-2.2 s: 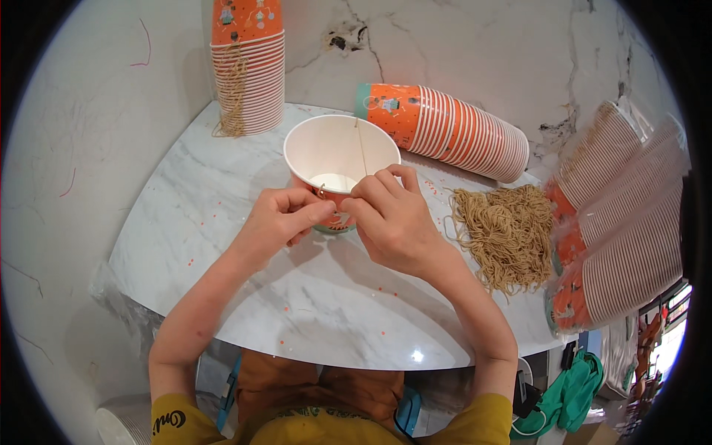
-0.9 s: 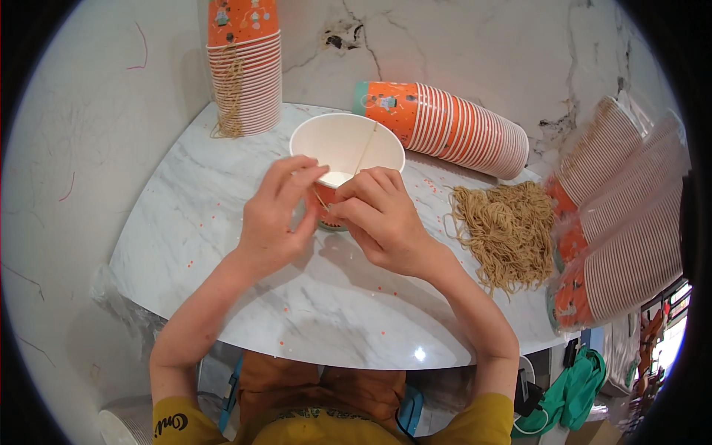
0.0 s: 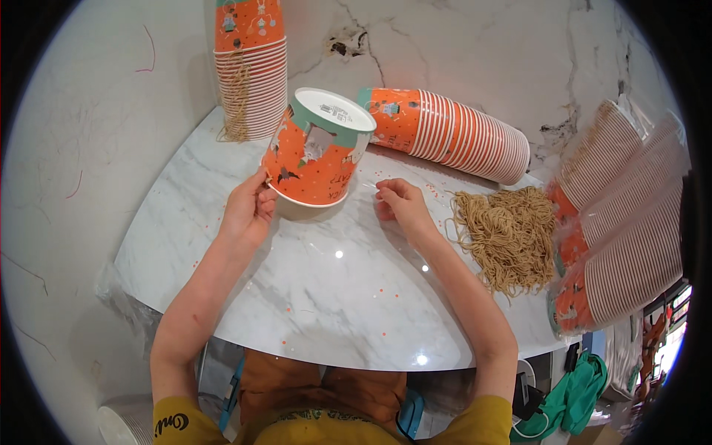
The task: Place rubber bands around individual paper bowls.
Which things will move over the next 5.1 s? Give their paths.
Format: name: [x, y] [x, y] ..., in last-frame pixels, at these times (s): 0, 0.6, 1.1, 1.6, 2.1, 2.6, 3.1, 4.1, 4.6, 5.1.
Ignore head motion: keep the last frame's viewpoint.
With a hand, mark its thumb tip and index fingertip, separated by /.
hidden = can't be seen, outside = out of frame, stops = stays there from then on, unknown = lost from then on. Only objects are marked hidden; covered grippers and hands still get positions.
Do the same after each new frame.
orange paper bowl: [317, 148] [328, 169] [317, 149] [304, 140] [327, 125] [278, 33] outside [256, 15] [249, 18] [241, 19]
tan string: [381, 174] [390, 183] [374, 190] [355, 212] [358, 194] [311, 84] [256, 3] [241, 50] [241, 50] [233, 55]
left hand: [261, 165]/[267, 171] [280, 191]/[281, 192] [276, 182]/[289, 188] [298, 183]/[325, 183] [260, 160]/[263, 161] [232, 64]/[237, 61] [189, 21]/[191, 18] [218, 30]/[219, 23] [198, 53]/[211, 62] [205, 84]/[221, 91]
right hand: [382, 188]/[376, 188] [403, 164]/[386, 179] [390, 172]/[373, 178] [360, 200]/[337, 183] [368, 182]/[356, 181] [322, 70]/[314, 73] outside [292, 28]/[298, 21] [299, 48]/[296, 67] [283, 83]/[282, 92]

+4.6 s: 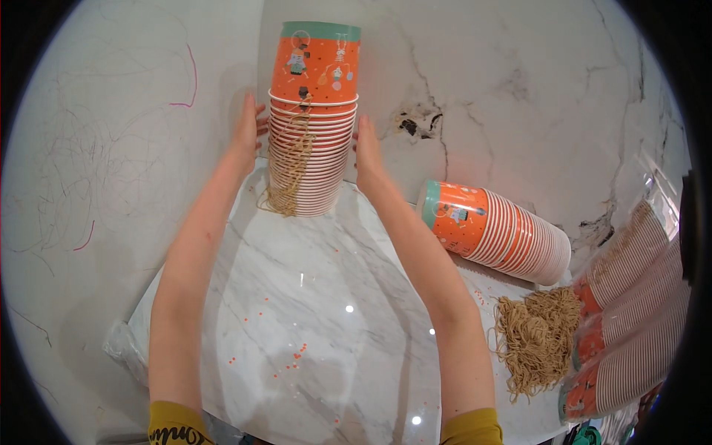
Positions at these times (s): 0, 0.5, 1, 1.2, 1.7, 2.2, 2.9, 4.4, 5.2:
orange paper bowl: [316, 65] [310, 66] [300, 66] stops
orange paper bowl: [453, 216] [453, 216] [453, 216] [453, 216] [458, 218] [409, 227] [455, 292] [417, 309] [412, 310]
stack of orange bowls with strings: [310, 142] [305, 144] [295, 140] stops
left hand: [252, 95]/[264, 106] [256, 134]/[271, 143] [317, 201]/[312, 189] [394, 219]/[384, 214] [417, 206]/[412, 208] [343, 201]/[342, 203] [373, 294]/[375, 277] [386, 323]/[399, 308] [383, 309]/[384, 284]
right hand: [365, 115]/[356, 132] [346, 155]/[338, 159] [395, 261]/[394, 238] [471, 259]/[480, 234] [471, 263]/[483, 236] [468, 264]/[483, 237] [451, 322]/[457, 311] [412, 363]/[438, 321] [393, 327]/[415, 287]

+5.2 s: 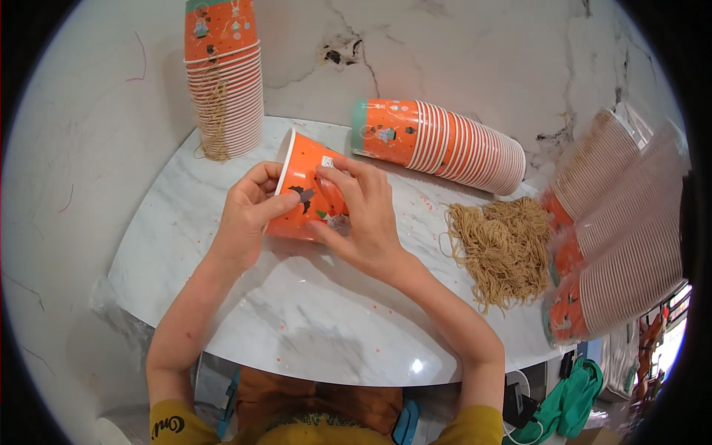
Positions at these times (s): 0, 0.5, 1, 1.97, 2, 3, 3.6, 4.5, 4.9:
orange paper bowl: [314, 187] [311, 178] [306, 179] [314, 178] [312, 176] [335, 190] stops
left hand: [295, 197]/[296, 176] [308, 210]/[308, 186] [306, 209]/[305, 190] [308, 209]/[307, 190] [306, 207]/[306, 190] [336, 263]/[360, 249] [350, 285]/[353, 274] [286, 273]/[282, 272] [337, 261]/[337, 256]
right hand: [317, 222]/[322, 173] [329, 220]/[323, 176] [334, 219]/[318, 189] [343, 219]/[331, 181] [341, 218]/[332, 178] [428, 250]/[431, 243] [363, 292]/[367, 284] [339, 270]/[345, 267] [344, 260]/[341, 244]

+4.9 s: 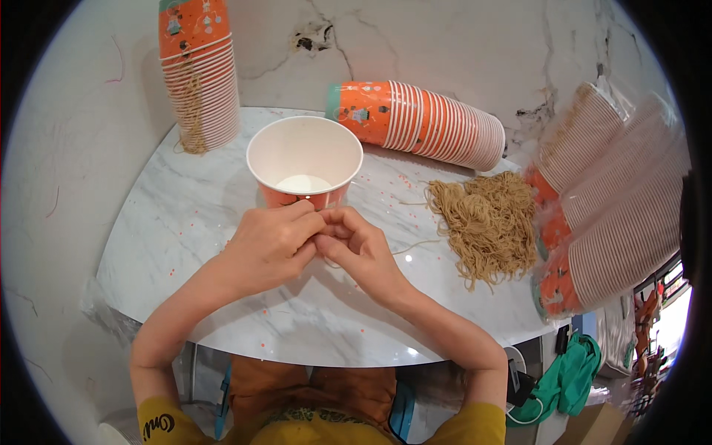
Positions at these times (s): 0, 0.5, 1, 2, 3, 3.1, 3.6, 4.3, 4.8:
orange paper bowl: [304, 165] [304, 165] [307, 169] [307, 166] [307, 166] [307, 166] [311, 171] [296, 174] [294, 184]
tan string: [392, 255] [389, 265] [354, 269] [349, 272] [348, 281] [348, 284] [346, 274] stops
left hand: [314, 240]/[314, 235] [294, 225]/[297, 219] [279, 201]/[288, 181] [278, 214]/[287, 216] [287, 229]/[296, 223] [288, 229]/[297, 223] [286, 192]/[296, 176] [302, 204]/[313, 191] [310, 190]/[313, 189]
right hand: [321, 239]/[317, 223] [313, 224]/[316, 227] [316, 216]/[319, 222] [304, 240]/[310, 239] [299, 228]/[295, 229] [301, 228]/[299, 229] [329, 199]/[331, 205] stops

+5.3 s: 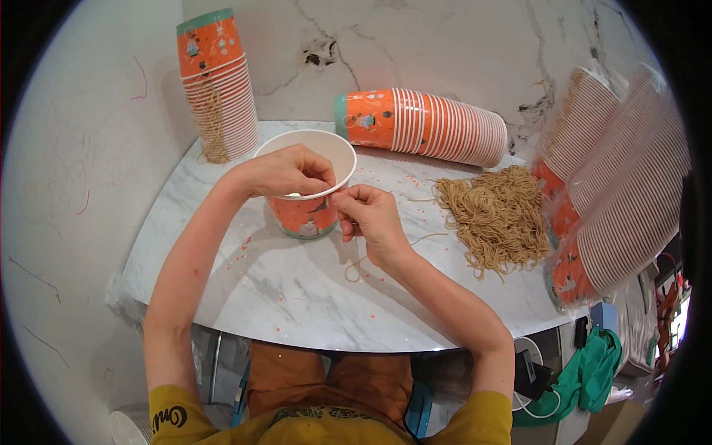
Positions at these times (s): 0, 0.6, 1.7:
orange paper bowl: [306, 182] [302, 179] [323, 163]
tan string: [355, 265] [333, 229] [329, 230]
left hand: [326, 193]/[321, 194] [294, 175]/[292, 174] [318, 203]/[309, 195]
right hand: [334, 196]/[336, 203] [324, 218]/[316, 223] [322, 214]/[322, 220]

